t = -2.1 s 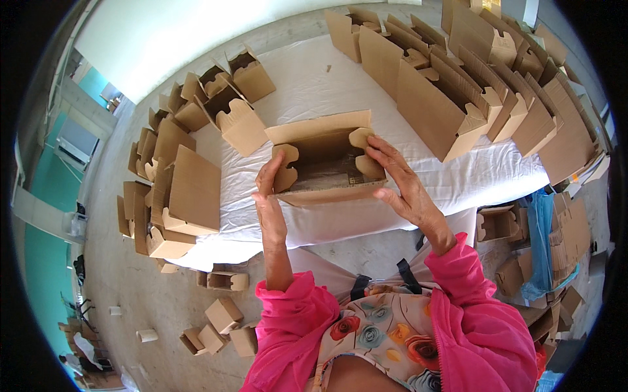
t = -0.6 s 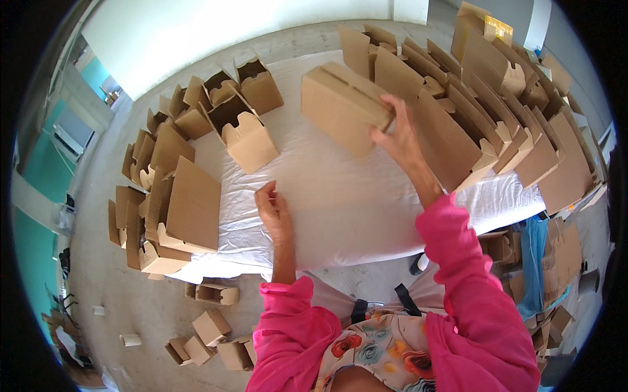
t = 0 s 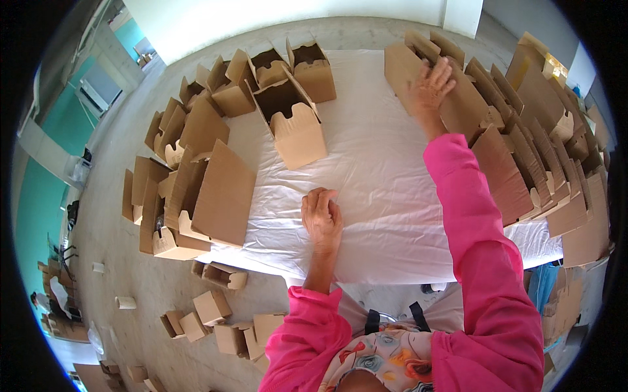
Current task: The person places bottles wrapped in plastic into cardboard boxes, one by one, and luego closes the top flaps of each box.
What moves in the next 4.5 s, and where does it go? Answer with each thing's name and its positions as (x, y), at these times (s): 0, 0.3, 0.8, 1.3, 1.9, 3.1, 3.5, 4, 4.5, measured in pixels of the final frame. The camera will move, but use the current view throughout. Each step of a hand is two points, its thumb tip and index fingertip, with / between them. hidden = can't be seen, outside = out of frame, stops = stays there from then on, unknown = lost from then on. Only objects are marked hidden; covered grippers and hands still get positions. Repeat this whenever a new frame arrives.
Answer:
brown cardboard box: (290, 120) (290, 120) (350, 106) (390, 171) (401, 182) (401, 182) (401, 182) (397, 209) (390, 220)
brown cardboard box: (216, 196) (216, 196) (216, 196) (217, 195) (211, 178) (267, 142) (271, 156) stops
white bottle wrapped in plastic: hidden hidden hidden hidden hidden (219, 189) (420, 158) (433, 154) (399, 157)
left hand: (328, 204)/(333, 192) (326, 202)/(331, 191) (265, 212)/(259, 197) (205, 197)/(214, 199) (206, 192)/(213, 188) (222, 192)/(204, 165) (342, 176)/(325, 126) (369, 217)/(363, 206) (361, 242)/(354, 225)
right hand: (402, 81)/(420, 59) (291, 131)/(276, 100) (373, 152)/(359, 135) (441, 201)/(425, 183) (301, 285)/(272, 264) (278, 164)/(266, 160) (418, 171)/(412, 127) (420, 182)/(434, 129) (390, 201)/(389, 132)

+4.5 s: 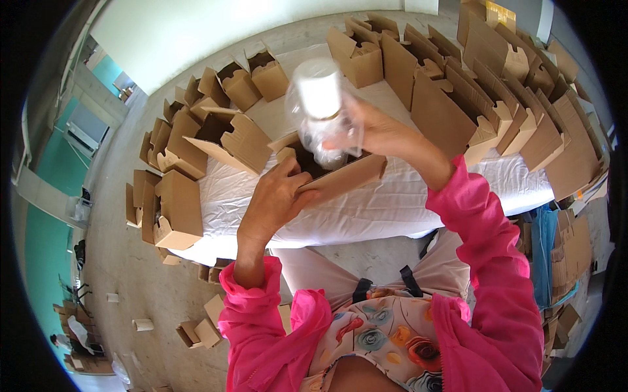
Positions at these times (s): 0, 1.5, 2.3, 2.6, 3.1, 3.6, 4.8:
brown cardboard box: (334, 169) (371, 167) (369, 174) (369, 175) (374, 108) (389, 90) (389, 90)
brown cardboard box: (232, 141) (232, 141) (232, 141) (232, 141) (232, 141) (238, 140) (320, 168)
white bottle wrapped in plastic: (322, 113) (367, 171) hidden hidden hidden hidden hidden
left hand: (316, 194)/(307, 181) (332, 192)/(318, 157) (327, 174)/(323, 146) (326, 174)/(329, 157) (295, 189)/(293, 181) (243, 150)/(226, 125) (293, 189)/(290, 191)
right hand: (322, 148)/(312, 97) (426, 147)/(419, 141) (411, 166)/(417, 140) (405, 197)/(408, 156) (393, 134)/(410, 104) (391, 121)/(413, 91) (340, 156)/(346, 152)

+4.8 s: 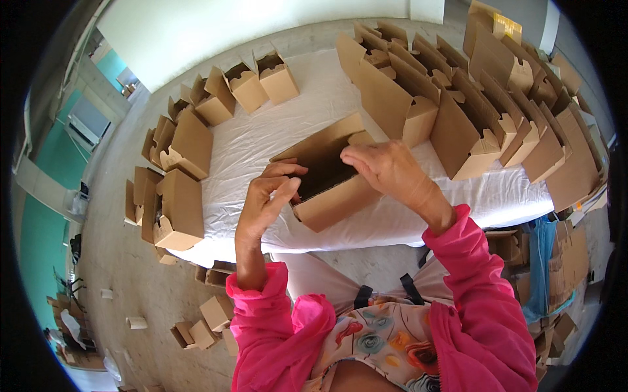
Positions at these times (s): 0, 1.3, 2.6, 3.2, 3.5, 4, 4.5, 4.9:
brown cardboard box: (329, 173) (344, 161) (379, 166) stops
brown cardboard box: (277, 79) (277, 79) (249, 135) (243, 143) (241, 145) (232, 149) (236, 143) (244, 137)
left hand: (300, 194)/(297, 196) (265, 120)/(260, 106) (228, 169)/(227, 144) (233, 165)/(234, 166) (238, 179)/(234, 183) (240, 171)/(237, 172) (237, 156)/(233, 152) (194, 127)/(191, 118)
right hand: (349, 162)/(355, 158) (388, 190)/(393, 178) (417, 198)/(426, 191) (418, 198)/(426, 194) (417, 197)/(425, 193) stops

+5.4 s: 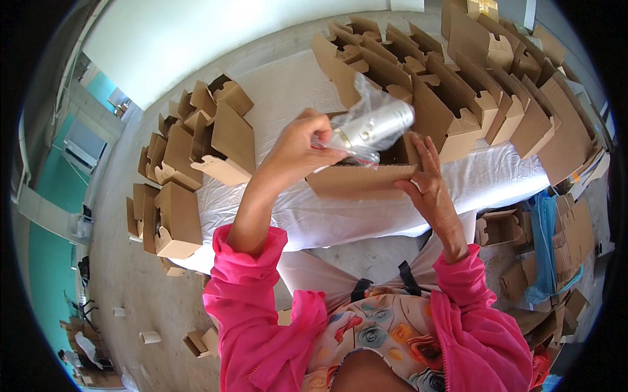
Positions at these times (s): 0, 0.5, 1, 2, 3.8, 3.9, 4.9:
brown cardboard box: (360, 169) (360, 164) (365, 160) (357, 159) (491, 155) (489, 154) (476, 161)
brown cardboard box: (225, 145) (225, 145) (225, 145) (225, 145) (225, 145) (225, 145) (248, 147)
white bottle wrapped in plastic: (371, 127) (372, 157) (367, 162) hidden (494, 145) (493, 145) (485, 149)
left hand: (343, 156)/(318, 143) (343, 165)/(336, 155) (327, 162)/(326, 146) (324, 170)/(300, 141) (463, 200)/(478, 189) (462, 201)/(477, 190) (246, 174)/(244, 172)
right hand: (400, 184)/(409, 181) (400, 186)/(410, 180) (404, 181)/(415, 178) (392, 162)/(409, 123) (521, 171)/(528, 138) (520, 171)/(529, 140) (397, 166)/(381, 152)

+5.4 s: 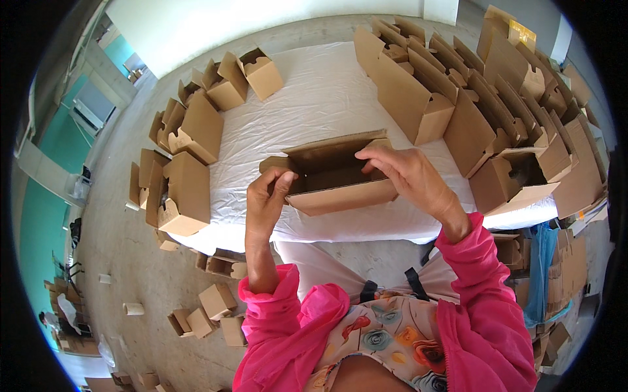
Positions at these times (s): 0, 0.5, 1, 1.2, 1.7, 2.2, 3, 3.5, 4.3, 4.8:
brown cardboard box: (336, 175) (334, 178) (356, 166) (358, 165) (392, 154) (398, 158) (398, 158) (398, 158) (398, 158) (396, 175)
brown cardboard box: (182, 194) (182, 194) (182, 194) (183, 196) (233, 165) (239, 171) (256, 173) (267, 157) (262, 159) (262, 159)
white bottle wrapped in plastic: hidden hidden hidden hidden hidden hidden hidden (238, 165) (290, 108) (385, 140)
left hand: (293, 176)/(294, 176) (317, 200)/(293, 154) (192, 179)/(172, 170) (188, 201)/(167, 191) (231, 186)/(216, 169) (243, 174)/(241, 164) (253, 176)/(255, 152) (229, 157)/(249, 136) (294, 123)/(283, 87) (363, 186)/(351, 170)
right hand: (376, 166)/(367, 155) (374, 194)/(369, 176) (409, 170)/(411, 149) (416, 165)/(413, 144) (452, 159)/(452, 137) (457, 152)/(461, 126) (268, 197)/(250, 167) (298, 158)/(290, 129) (296, 155)/(318, 96) (404, 179)/(399, 147)

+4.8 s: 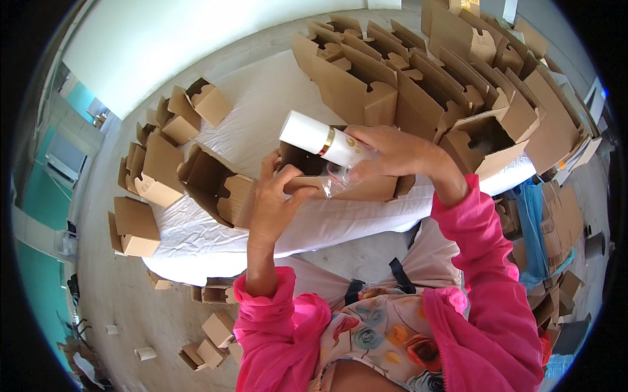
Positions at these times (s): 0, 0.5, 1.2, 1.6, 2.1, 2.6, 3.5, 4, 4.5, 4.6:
brown cardboard box: (345, 176) (354, 170) (341, 170) (344, 174) (405, 129) (541, 46) hidden hidden hidden hidden
brown cardboard box: (218, 186) (218, 186) (218, 186) (218, 186) (218, 186) (218, 186) (226, 186) (298, 158) (309, 164) (306, 165)
white bottle wrapped in plastic: (329, 144) (340, 182) hidden hidden hidden hidden hidden hidden hidden hidden
left hand: (318, 193)/(303, 180) (320, 198)/(306, 194) (302, 184)/(281, 163) (298, 181)/(299, 172) (270, 178)/(272, 170) (261, 189)/(263, 184) (261, 197)/(226, 152) (310, 206)/(318, 165) (178, 181)/(164, 167) (162, 179)/(145, 169)
right hand: (354, 179)/(347, 147) (357, 178)/(338, 156) (385, 160)/(391, 136) (379, 196)/(377, 154) (450, 176)/(465, 129) (548, 54)/(563, 55) (486, 27)/(488, 6) (325, 165)/(310, 144) (339, 184)/(336, 180) (336, 185)/(333, 181)

